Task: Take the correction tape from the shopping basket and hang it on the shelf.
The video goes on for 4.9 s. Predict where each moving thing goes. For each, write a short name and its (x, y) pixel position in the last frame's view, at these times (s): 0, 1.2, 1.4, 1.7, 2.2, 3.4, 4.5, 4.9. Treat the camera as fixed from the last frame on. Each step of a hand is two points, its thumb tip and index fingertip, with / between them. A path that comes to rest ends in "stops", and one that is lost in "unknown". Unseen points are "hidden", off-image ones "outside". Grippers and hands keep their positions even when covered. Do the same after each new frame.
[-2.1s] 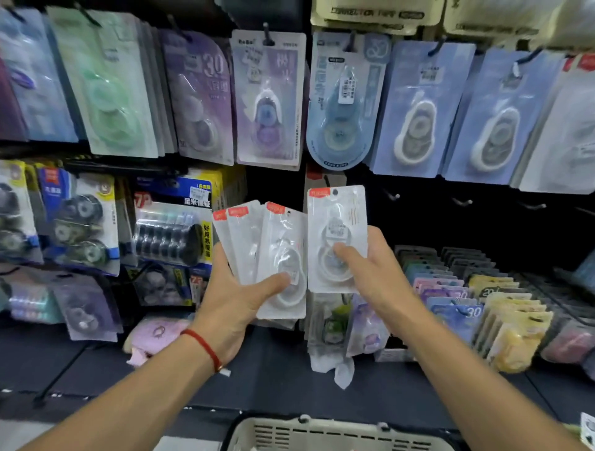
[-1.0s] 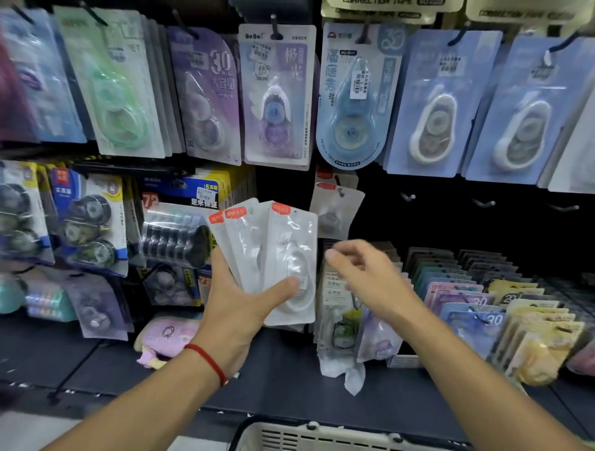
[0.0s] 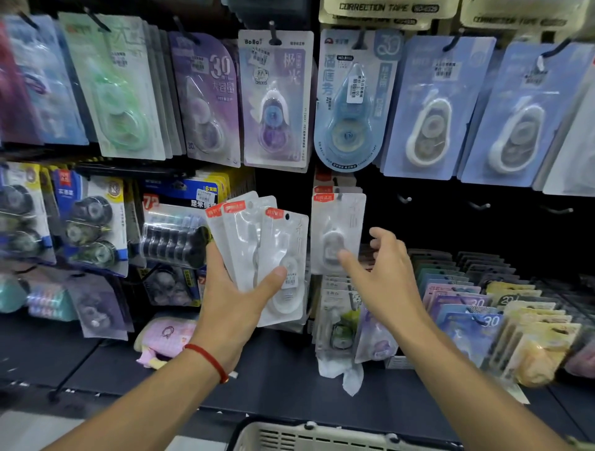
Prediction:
white correction tape pack: (283, 266) (338, 234) (337, 219) hidden hidden hidden hidden hidden
white correction tape pack: (247, 242) (275, 256) (294, 263) (341, 246) (340, 238) hidden hidden hidden
white correction tape pack: (219, 237) (235, 246) (255, 257) (275, 267) (274, 256) (329, 239) (335, 332) (335, 332)
left hand: (286, 269)/(244, 228) (286, 267)/(253, 232) (301, 275)/(272, 241) (287, 279)/(276, 250) (274, 274)/(265, 247) (314, 293)/(309, 248) outside outside
right hand: (339, 250)/(367, 229) (338, 254)/(364, 232) (306, 271)/(307, 267) (347, 245)/(350, 239) (344, 247)/(364, 231) (330, 280)/(327, 239) outside outside

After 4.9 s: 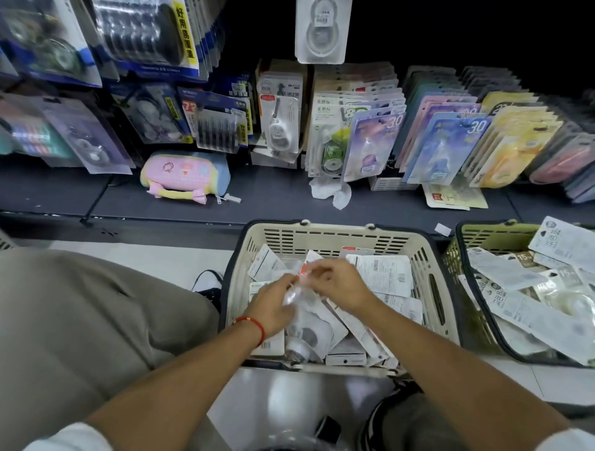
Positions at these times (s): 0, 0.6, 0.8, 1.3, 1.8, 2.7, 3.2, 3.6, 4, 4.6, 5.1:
white correction tape pack: (296, 288) (253, 260) (269, 267) (234, 245) (248, 242) (233, 223) (233, 163) (234, 34) outside outside (216, 15)
white correction tape pack: hidden (310, 309) (321, 256) (266, 256) (267, 250) (250, 233) (255, 165) (262, 40) (236, 4) (221, 1) (263, 41)
white correction tape pack: hidden hidden hidden (309, 296) (295, 254) (267, 242) (275, 176) (288, 60) (273, 29) (263, 28) (318, 19)
white correction tape pack: hidden hidden hidden hidden hidden (298, 252) (306, 174) (341, 47) (344, 8) (327, 1) hidden
left hand: (291, 302)/(296, 281) (255, 257)/(249, 243) (271, 258)/(267, 248) (270, 262)/(253, 239) (285, 258)/(274, 235) (271, 254)/(240, 223) (287, 192)/(263, 160) (299, 83)/(272, 34) (277, 40)/outside (269, 42)/outside (276, 40)/(243, 2)
right hand: (301, 282)/(304, 269) (322, 314)/(325, 301) (333, 271)/(331, 264) (309, 329)/(314, 301) (298, 259)/(299, 251) (305, 247)/(308, 244) (307, 174)/(321, 163) (333, 40)/(349, 55) (353, 6)/(356, 6) (335, 28)/(353, 27) (324, 24)/(330, 21)

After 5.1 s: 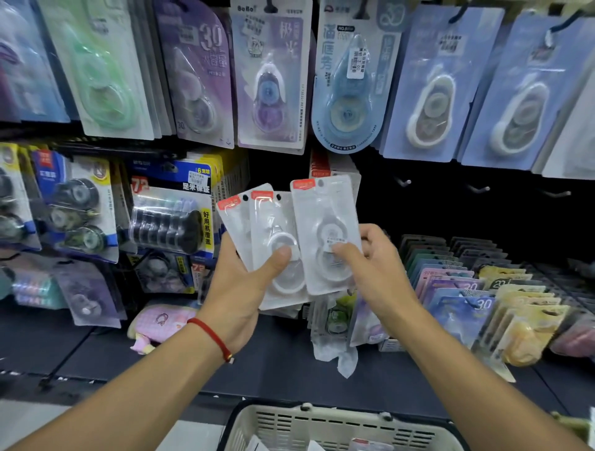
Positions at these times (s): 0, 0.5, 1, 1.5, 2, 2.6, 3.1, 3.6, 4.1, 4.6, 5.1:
white correction tape pack: (237, 228) (229, 224) (263, 250) (261, 248) (267, 254) (334, 229) (329, 221) (328, 236) stops
white correction tape pack: (277, 249) (270, 247) (334, 236) (337, 227) (328, 214) hidden hidden hidden hidden hidden hidden
white correction tape pack: (327, 234) (334, 220) hidden hidden hidden hidden hidden hidden hidden hidden hidden
beige shopping basket: (342, 431) (342, 431) (342, 431) (342, 431) (342, 431) (342, 431) (342, 431) (342, 431) outside outside outside
left hand: (289, 253)/(262, 217) (279, 247)/(242, 211) (281, 259)/(263, 224) (273, 261)/(261, 223) (276, 266)/(262, 233) (321, 262)/(306, 222) (313, 269)/(308, 229) (282, 376)/(287, 348) outside/(218, 423) outside/(265, 440) outside
right hand: (333, 242)/(338, 234) (334, 245)/(358, 227) (338, 235)/(349, 226) (339, 228)/(352, 220) (338, 267)/(324, 226) (346, 229)/(348, 220) (341, 265)/(332, 224) (427, 374)/(421, 346) outside outside outside

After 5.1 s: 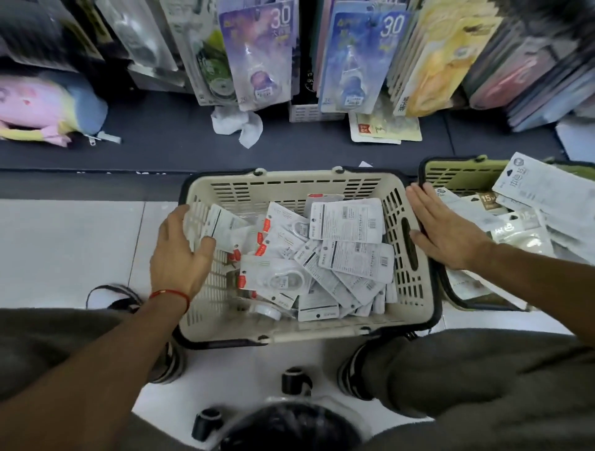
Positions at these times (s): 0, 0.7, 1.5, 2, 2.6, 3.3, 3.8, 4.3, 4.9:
white correction tape pack: hidden hidden (310, 202) (255, 228) (267, 228) (243, 230) (261, 231) (243, 220) (229, 112)
white correction tape pack: hidden hidden (303, 252) (281, 255) (281, 261) (258, 245) (275, 246) (257, 233) (250, 134)
white correction tape pack: hidden hidden hidden (341, 273) (327, 259) (284, 258) (293, 257) (272, 245) (279, 146)
white correction tape pack: hidden hidden hidden hidden hidden (332, 265) (330, 247) (295, 247) hidden
white correction tape pack: hidden hidden hidden (378, 247) (378, 247) (378, 247) (378, 247) (361, 241) (343, 138)
beige shopping basket: (307, 256) (319, 262) stops
left hand: (210, 237)/(189, 209) (290, 248)/(290, 222) (318, 255)/(307, 236) (295, 256)/(274, 235) (309, 261)/(294, 245) (292, 255)/(268, 235) (309, 253)/(290, 235) (299, 254)/(267, 230) (299, 157)/(262, 118)
right hand: (409, 229)/(412, 189) (354, 282)/(349, 217) (339, 220)/(336, 221) (354, 259)/(356, 256) (339, 239)/(328, 247) (333, 289)/(342, 262) (336, 237)/(333, 242) (363, 266)/(367, 219) (339, 135)/(328, 126)

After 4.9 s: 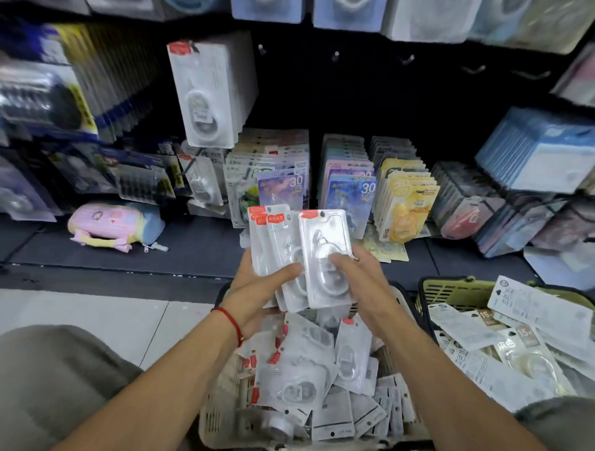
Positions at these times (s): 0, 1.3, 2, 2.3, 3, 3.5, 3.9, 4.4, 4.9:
white correction tape pack: (258, 237) (131, 89) (136, 92) (121, 79) (137, 88) (134, 86) (151, 102) (180, 115) (190, 119)
white correction tape pack: (270, 251) (169, 119) (165, 117) (155, 111) (188, 133) (190, 133) (210, 139) (271, 108) (262, 92)
white correction tape pack: (288, 260) (155, 95) (170, 101) (162, 94) (226, 109) (258, 92) (246, 70) hidden hidden
white correction tape pack: hidden (196, 120) (271, 102) (262, 99) (260, 61) hidden hidden hidden hidden
white correction tape pack: (327, 258) (257, 65) hidden hidden hidden hidden hidden hidden hidden
left hand: (302, 269)/(278, 241) (213, 136)/(156, 98) (209, 130)/(157, 97) (202, 120)/(143, 91) (206, 126)/(174, 111) (204, 127)/(166, 105) (215, 124)/(180, 111) (200, 133)/(173, 109) (206, 150)/(182, 115)
right hand: (329, 255)/(323, 249) (255, 107)/(255, 108) (267, 98)/(285, 94) (261, 91)/(273, 89) (241, 133)/(255, 122) (266, 100)/(286, 101) (229, 144)/(233, 148) (279, 108)/(285, 107) (278, 117)/(286, 113)

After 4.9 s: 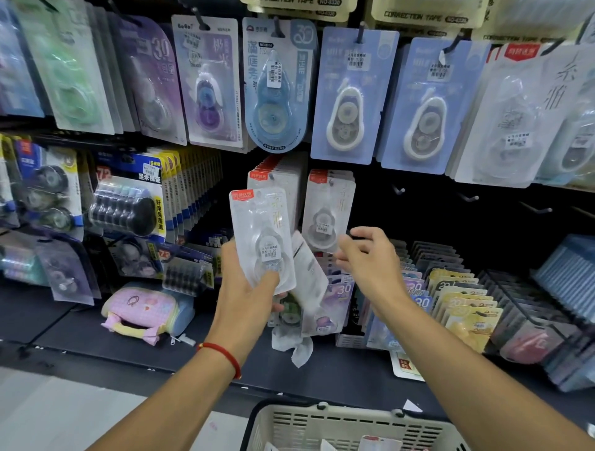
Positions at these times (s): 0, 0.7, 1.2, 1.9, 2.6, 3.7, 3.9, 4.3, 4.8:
white correction tape pack: (263, 240) (159, 349) (169, 343) (274, 234) (256, 222) (327, 222) (326, 212) (323, 199) (324, 195)
white correction tape pack: (308, 272) (308, 272) (209, 351) (359, 240) (332, 225) hidden hidden hidden hidden
left hand: (272, 269)/(258, 238) (158, 378)/(160, 343) (168, 372)/(171, 338) (284, 261)/(274, 231) (267, 253)/(248, 224) (287, 262)/(293, 233) (276, 267)/(284, 228) (270, 272)/(276, 226) (262, 291)/(275, 255)
right hand: (341, 236)/(350, 233) (244, 388)/(240, 373) (244, 358)/(242, 359) (357, 233)/(362, 227) (334, 216)/(341, 214) (332, 236)/(348, 223) (326, 256)/(324, 223) (322, 232)/(322, 204) (340, 250)/(339, 231)

